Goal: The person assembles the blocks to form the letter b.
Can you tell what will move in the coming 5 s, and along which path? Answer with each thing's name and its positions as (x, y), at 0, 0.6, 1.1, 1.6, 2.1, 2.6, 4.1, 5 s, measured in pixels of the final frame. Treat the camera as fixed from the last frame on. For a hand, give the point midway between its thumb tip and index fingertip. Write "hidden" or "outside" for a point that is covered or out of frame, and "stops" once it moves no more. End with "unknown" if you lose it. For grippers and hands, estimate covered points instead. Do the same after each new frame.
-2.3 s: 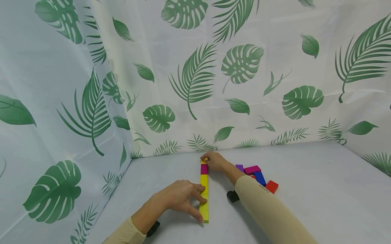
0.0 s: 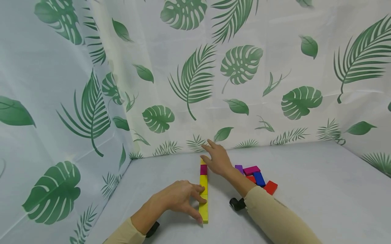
right hand: (208, 150) (210, 152) (216, 153) (228, 153) (234, 155) (236, 158) (242, 165) (238, 171)

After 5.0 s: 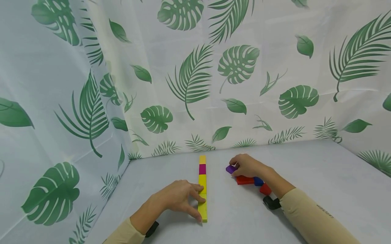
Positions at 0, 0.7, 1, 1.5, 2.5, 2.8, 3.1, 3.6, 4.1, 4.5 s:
purple block: (232, 169) (228, 173) (227, 172) (225, 173) (221, 174) (219, 176) (218, 176) (217, 176) (215, 177) (214, 178)
right hand: (237, 170) (233, 173) (232, 173) (231, 173) (228, 174) (226, 175) (225, 175) (224, 176) stops

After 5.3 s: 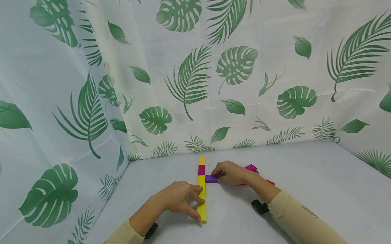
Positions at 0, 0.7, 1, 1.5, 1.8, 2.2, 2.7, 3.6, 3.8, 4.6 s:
right hand: (221, 178) (221, 178) (221, 179) (220, 179) (220, 179) (219, 172) (222, 167) (233, 167) (234, 168) (238, 174)

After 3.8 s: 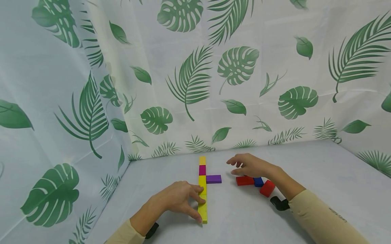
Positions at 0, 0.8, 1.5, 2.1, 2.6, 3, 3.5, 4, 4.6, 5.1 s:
red block: (245, 181) (245, 181) (245, 181) (244, 182) (241, 182) (238, 181) (235, 181) (232, 181) stops
right hand: (235, 169) (239, 174) (243, 179) (242, 181) (242, 181) (240, 180) (238, 180) (236, 180) stops

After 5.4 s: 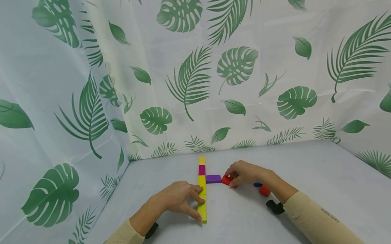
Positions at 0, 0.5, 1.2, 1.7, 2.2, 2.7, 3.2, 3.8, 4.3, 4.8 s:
right hand: (233, 182) (233, 182) (232, 175) (233, 168) (237, 164) (241, 162) (244, 164) (245, 167) (246, 171) (248, 173)

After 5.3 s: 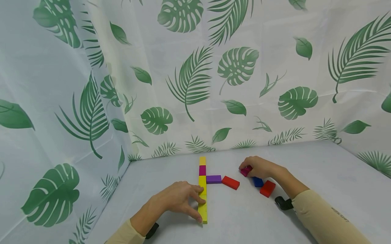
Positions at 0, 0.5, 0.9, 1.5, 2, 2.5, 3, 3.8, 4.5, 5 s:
magenta block: (247, 171) (246, 171) (244, 165) (242, 161) (240, 164) (241, 169) (242, 174) (246, 185) (250, 191) (250, 193)
right hand: (249, 173) (249, 173) (245, 167) (243, 162) (241, 163) (241, 167) (242, 173) (246, 185) (249, 190) (250, 192)

